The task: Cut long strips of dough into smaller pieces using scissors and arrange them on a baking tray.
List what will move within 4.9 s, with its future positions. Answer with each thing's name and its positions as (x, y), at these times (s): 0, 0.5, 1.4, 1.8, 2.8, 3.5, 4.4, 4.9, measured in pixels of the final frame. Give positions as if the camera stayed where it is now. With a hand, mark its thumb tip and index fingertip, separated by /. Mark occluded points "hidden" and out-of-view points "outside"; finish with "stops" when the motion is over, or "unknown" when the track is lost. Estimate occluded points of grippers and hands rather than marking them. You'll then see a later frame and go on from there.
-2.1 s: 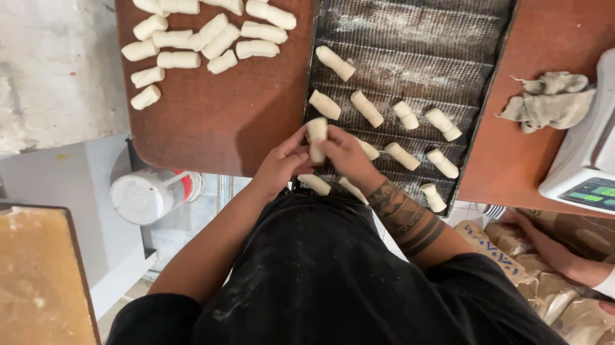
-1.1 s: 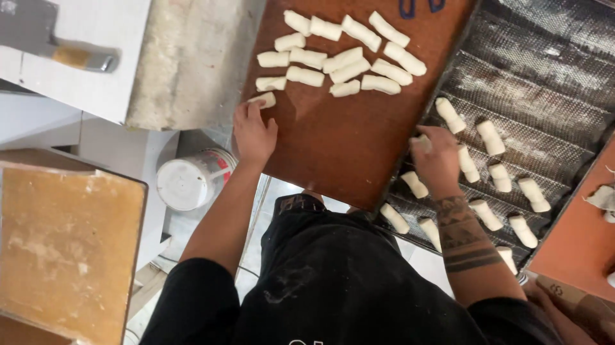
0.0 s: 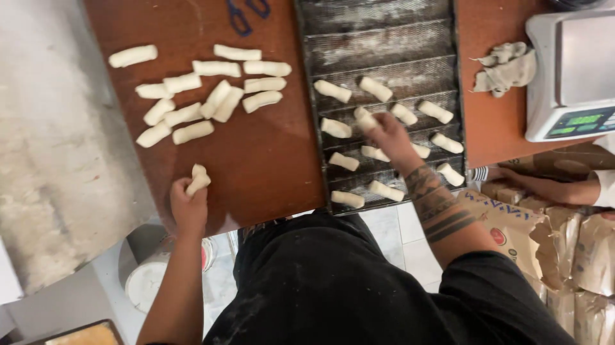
short dough piece: (365, 119) (405, 78) stops
short dough piece: (200, 175) (308, 167) (437, 71) stops
short dough piece: (195, 185) (291, 172) (366, 155) (377, 144) (310, 52) (317, 54) stops
dough piece: (264, 84) (264, 84) (264, 84) (264, 84) (264, 84) (262, 101) (337, 98) (350, 41)
dough piece: (261, 100) (261, 100) (261, 100) (261, 100) (261, 100) (258, 113) (334, 125) (291, 148)
dough piece: (228, 104) (228, 104) (228, 104) (228, 104) (228, 104) (241, 108) (277, 130) (287, 165)
dough piece: (215, 99) (215, 99) (215, 99) (215, 99) (215, 99) (232, 104) (263, 135) (275, 160)
left hand: (203, 189)/(194, 185) (302, 178)/(291, 166) (374, 162)/(364, 150) (375, 150)/(366, 128) (235, 186)/(233, 178) (239, 124)/(228, 106) (281, 140)/(268, 119) (296, 167)/(283, 145)
right hand: (369, 133)/(370, 117) (408, 87)/(415, 71) (436, 79)/(442, 69) (390, 145)/(374, 135) (298, 62)/(317, 42) (268, 119)/(276, 101) (329, 111)/(332, 97) (352, 55)/(356, 55)

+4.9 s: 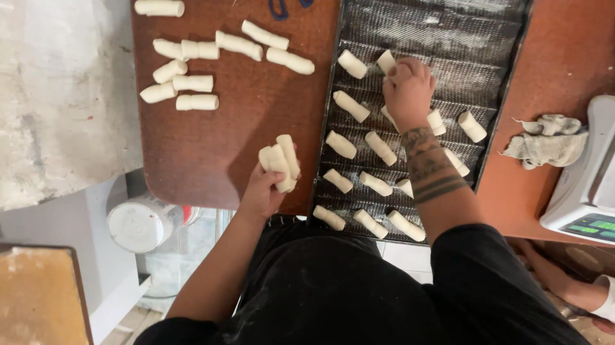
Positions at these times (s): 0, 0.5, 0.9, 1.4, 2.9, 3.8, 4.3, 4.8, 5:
dough piece: (287, 153) (341, 150) (434, 79) stops
dough piece: (279, 168) (322, 175) (319, 178) (345, 165) (478, 86) stops
dough piece: (267, 160) (313, 164) (308, 168) (334, 161) (350, 159) (352, 14) (366, 22) stops
long dough piece: (290, 60) (290, 60) (290, 60) (290, 60) (290, 60) (290, 60) (279, 59) (336, 100) (394, 53)
dough piece: (197, 102) (197, 102) (197, 102) (197, 102) (197, 102) (197, 102) (208, 104) (233, 131) (242, 160)
dough piece: (193, 83) (193, 83) (193, 83) (193, 83) (193, 83) (193, 83) (194, 85) (226, 120) (231, 154)
left hand: (285, 175)/(282, 147) (325, 185)/(326, 161) (325, 187)/(322, 166) (348, 167)/(339, 153) (345, 158)/(345, 144) (240, 193)/(239, 181) (202, 116)/(200, 78) (229, 139)/(222, 118) (250, 170)/(236, 151)
right hand: (386, 77)/(391, 78) (343, 152)/(340, 140) (428, 88)/(440, 74) (361, 163)/(361, 137) (411, 126)/(400, 133) (352, 27)/(365, 5) (291, 74)/(297, 60) (342, 106)/(338, 91) (389, 65)/(399, 51)

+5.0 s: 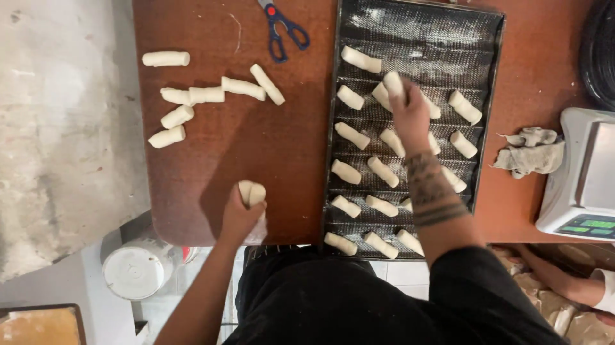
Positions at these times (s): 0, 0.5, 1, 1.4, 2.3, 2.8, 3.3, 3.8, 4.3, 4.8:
long dough piece: (393, 86) (406, 59) (427, 67) (427, 67) (427, 67) (409, 62) (409, 60) (411, 70) stops
dough piece: (257, 195) (287, 218) (363, 175) (450, 120) (450, 62) (471, 73) (471, 73) (443, 61) (446, 70) (446, 70)
dough piece: (245, 190) (273, 214) (345, 175) (299, 195) (287, 244) (284, 251) (285, 245) (290, 243) (359, 201) (482, 66)
left hand: (266, 204)/(249, 186) (296, 223)/(281, 211) (354, 179)/(343, 169) (302, 190)/(292, 185) (289, 239)/(287, 234) (285, 246)/(288, 245) (288, 241)/(291, 242) (294, 237)/(294, 232) (355, 205)/(345, 181) (304, 238)/(298, 223)
right hand: (389, 97)/(396, 84) (405, 70)/(411, 55) (353, 189)/(353, 173) (430, 125)/(431, 120) (445, 65)/(448, 59) (406, 70)/(408, 56) (416, 63)/(421, 51) (433, 68)/(450, 54) (367, 192)/(349, 201) (480, 76)/(484, 69)

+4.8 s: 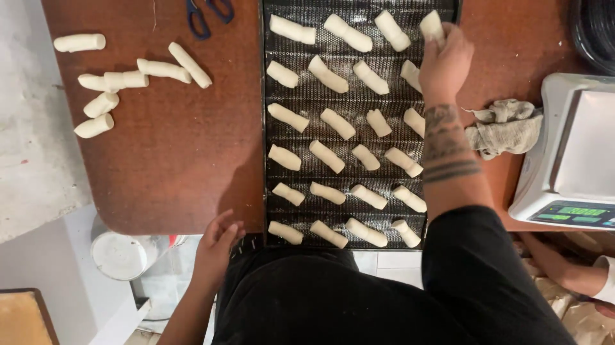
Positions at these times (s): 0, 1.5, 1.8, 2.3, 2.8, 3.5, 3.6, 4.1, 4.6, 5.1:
long dough piece: (190, 64) (190, 64) (190, 64) (190, 64) (195, 65) outside outside outside stops
long dough piece: (163, 70) (163, 70) (163, 70) (163, 70) (152, 90) (165, 137) (165, 138) (164, 142) (305, 42) outside
dough piece: (126, 80) (126, 80) (126, 80) (137, 81) (107, 116) (163, 177) (167, 175) (169, 176) (190, 201) (212, 195)
short dough piece: (91, 82) (91, 82) (91, 82) hidden hidden (170, 208) (176, 206) (179, 202) (192, 228) (215, 226)
left hand: (233, 227)/(232, 212) (204, 156)/(205, 144) (133, 108)/(106, 82) (146, 89)/(141, 74) (126, 124)/(129, 110) (168, 179)/(177, 179) (173, 177)/(181, 177) (182, 178)/(187, 178) (197, 207)/(205, 207) (218, 203)/(223, 204)
right hand: (432, 39)/(437, 31) (445, 237)/(454, 218) (316, 247)/(315, 220) (189, 143)/(187, 116) (203, 79)/(206, 62) (282, 4)/outside outside (175, 130)/(151, 131) (299, 51)/(303, 40) outside

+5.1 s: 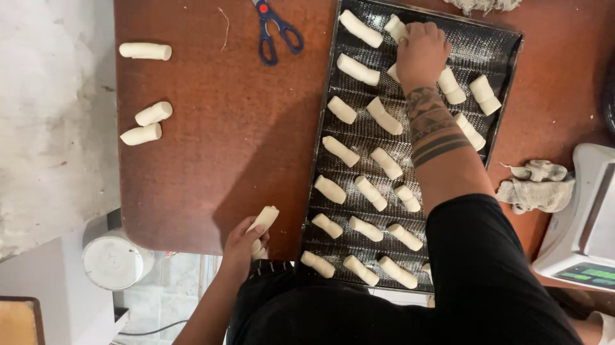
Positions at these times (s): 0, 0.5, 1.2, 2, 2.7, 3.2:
long dough piece: (396, 29) (410, 34) stops
dough piece: (264, 219) (322, 173) (463, 31) (483, 42) stops
short dough piece: (258, 249) (309, 211) (296, 236) (376, 195) (497, 38) (511, 51)
left hand: (262, 226)/(267, 227) (299, 169)/(318, 173) (305, 229)/(303, 211) (379, 192)/(389, 155) (268, 238)/(271, 220) (267, 242)/(268, 223)
right hand: (408, 38)/(410, 34) (329, 175)/(315, 157) (449, 50)/(469, 39) (383, 186)/(361, 184) (494, 49)/(503, 44) (548, 38)/(533, 38)

